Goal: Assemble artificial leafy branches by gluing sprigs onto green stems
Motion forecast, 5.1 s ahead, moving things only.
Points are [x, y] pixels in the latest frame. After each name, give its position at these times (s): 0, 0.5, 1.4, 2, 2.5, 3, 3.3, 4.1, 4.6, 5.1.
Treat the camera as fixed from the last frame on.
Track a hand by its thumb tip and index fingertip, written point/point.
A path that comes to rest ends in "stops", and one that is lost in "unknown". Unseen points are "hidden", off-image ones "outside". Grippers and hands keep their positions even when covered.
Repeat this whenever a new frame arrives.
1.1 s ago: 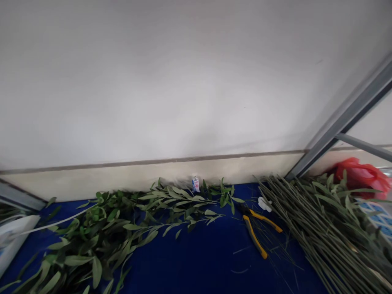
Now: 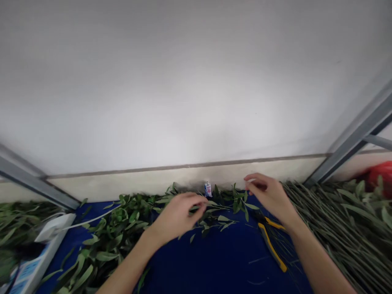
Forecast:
forked green stem: hidden hidden hidden hidden hidden hidden [316, 233] [312, 229] [301, 226] [237, 214]
left hand: [204, 206]/[208, 206] [236, 223]/[230, 217] [240, 224]/[240, 222] [249, 226]/[247, 225] [257, 229]/[255, 227] [265, 232]/[263, 231] [264, 232]/[262, 231] [262, 231]/[263, 227] [248, 229]/[249, 227] [186, 196]/[191, 197]
right hand: [247, 183]/[244, 183] [285, 200]/[285, 196] [285, 201]/[292, 207] [296, 220]/[297, 222] [303, 218]/[301, 222] [291, 208]/[287, 204] [308, 233]/[312, 235] [291, 214]/[292, 219] [284, 217]/[282, 219] [232, 215]/[230, 211]

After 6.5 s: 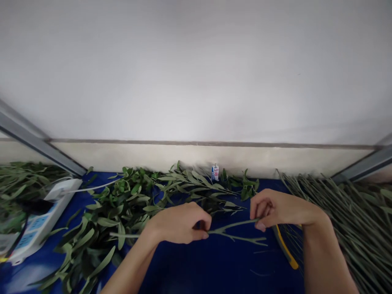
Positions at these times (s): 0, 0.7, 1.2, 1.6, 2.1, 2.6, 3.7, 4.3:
forked green stem: [205, 233] [204, 229] [201, 228] [195, 208] [170, 187] [174, 182] [166, 172] [168, 179]
small glue tube: [215, 172] [215, 172] [215, 172] [215, 172] [218, 171] [245, 162] [223, 181] [240, 170]
left hand: [206, 238]/[205, 240] [200, 230]/[207, 239] [198, 229]/[203, 235] [197, 209]/[196, 221] [178, 186]/[177, 193] [181, 179]/[173, 192] [181, 173]/[191, 168] [186, 181]/[195, 166]
right hand: [258, 233]/[255, 226] [246, 216]/[249, 215] [241, 228]/[239, 229] [249, 181]/[249, 185] [210, 171]/[219, 177] [249, 154]/[243, 156] [224, 178]/[220, 178] [234, 172]/[234, 166]

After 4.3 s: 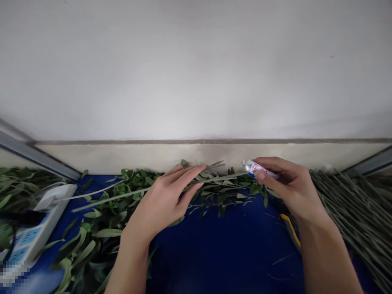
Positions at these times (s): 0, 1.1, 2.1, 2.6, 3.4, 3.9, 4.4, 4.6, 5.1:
forked green stem: [178, 184] [168, 194] [166, 196] [166, 196] [167, 195] [165, 193] [166, 194] [164, 193] [153, 193]
small glue tube: [258, 171] [240, 188] [238, 190] [238, 190] [238, 190] [243, 186] [237, 188] [240, 192] [237, 167]
left hand: [197, 184]/[207, 167] [195, 179]/[205, 162] [197, 181]/[208, 165] [198, 181]/[208, 165] [197, 182]/[208, 164] [194, 180]/[205, 162] [195, 180]/[205, 161] [192, 178]/[202, 159] [185, 176]/[196, 160]
right hand: [253, 173]/[251, 166] [235, 191]/[231, 184] [234, 193]/[231, 187] [234, 193]/[231, 186] [234, 193]/[231, 187] [240, 188]/[237, 182] [233, 192]/[230, 186] [237, 195]/[235, 186] [238, 168]/[245, 163]

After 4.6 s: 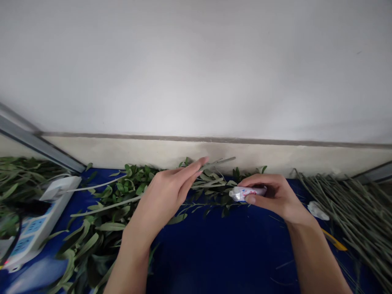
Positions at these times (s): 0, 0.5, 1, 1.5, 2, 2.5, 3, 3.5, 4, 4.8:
forked green stem: [169, 190] [158, 190] [153, 192] [169, 190] [183, 194] [184, 191] [176, 192] stops
small glue tube: [247, 194] [244, 167] [228, 172] stops
green leafy sprig: hidden hidden [270, 190] [268, 188] [265, 185] [295, 173] [274, 190] [274, 192] [273, 193] [271, 198]
left hand: [198, 176]/[208, 158] [190, 174]/[202, 158] [189, 175]/[200, 160] [198, 179]/[208, 160] [213, 181]/[217, 179] [212, 178]/[216, 174] [205, 177]/[209, 173] [205, 178]/[210, 175] [206, 179]/[211, 177] [206, 181]/[211, 183]
right hand: [243, 196]/[241, 187] [244, 169]/[251, 163] [229, 171]/[232, 169] [242, 168]/[247, 171] [269, 185]/[271, 185] [293, 171]/[293, 169] [248, 187]/[244, 185] [249, 187]/[246, 189] [249, 189]/[244, 190] [250, 194]/[246, 199]

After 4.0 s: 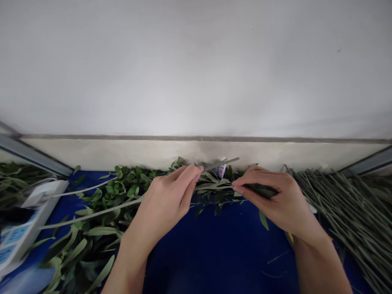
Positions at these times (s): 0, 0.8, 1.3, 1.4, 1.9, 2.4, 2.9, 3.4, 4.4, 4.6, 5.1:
forked green stem: [164, 194] [164, 196] [163, 198] [163, 198] [165, 194] [165, 197] [163, 196] [161, 194] [161, 198] [161, 201] [140, 194]
green leafy sprig: [260, 191] [257, 197] [253, 198] [252, 197] [254, 197] [254, 201] [249, 202] [252, 196] [255, 202] [254, 205] [225, 196]
left hand: [196, 179]/[201, 177] [196, 182]/[202, 183] [195, 182]/[196, 189] [195, 182]/[197, 189] [192, 184]/[205, 182] [192, 187]/[204, 188] [192, 181]/[197, 182] [190, 181]/[194, 181] [192, 182]/[197, 184] [192, 182]/[194, 186] [168, 177]/[174, 171]
right hand: [238, 187]/[234, 189] [240, 193]/[235, 198] [236, 194]/[230, 198] [236, 194]/[232, 198] [234, 196]/[236, 202] [235, 198]/[244, 208] [231, 195]/[228, 204] [232, 194]/[229, 192] [234, 194]/[227, 197] [235, 193]/[225, 197] [263, 162]/[258, 160]

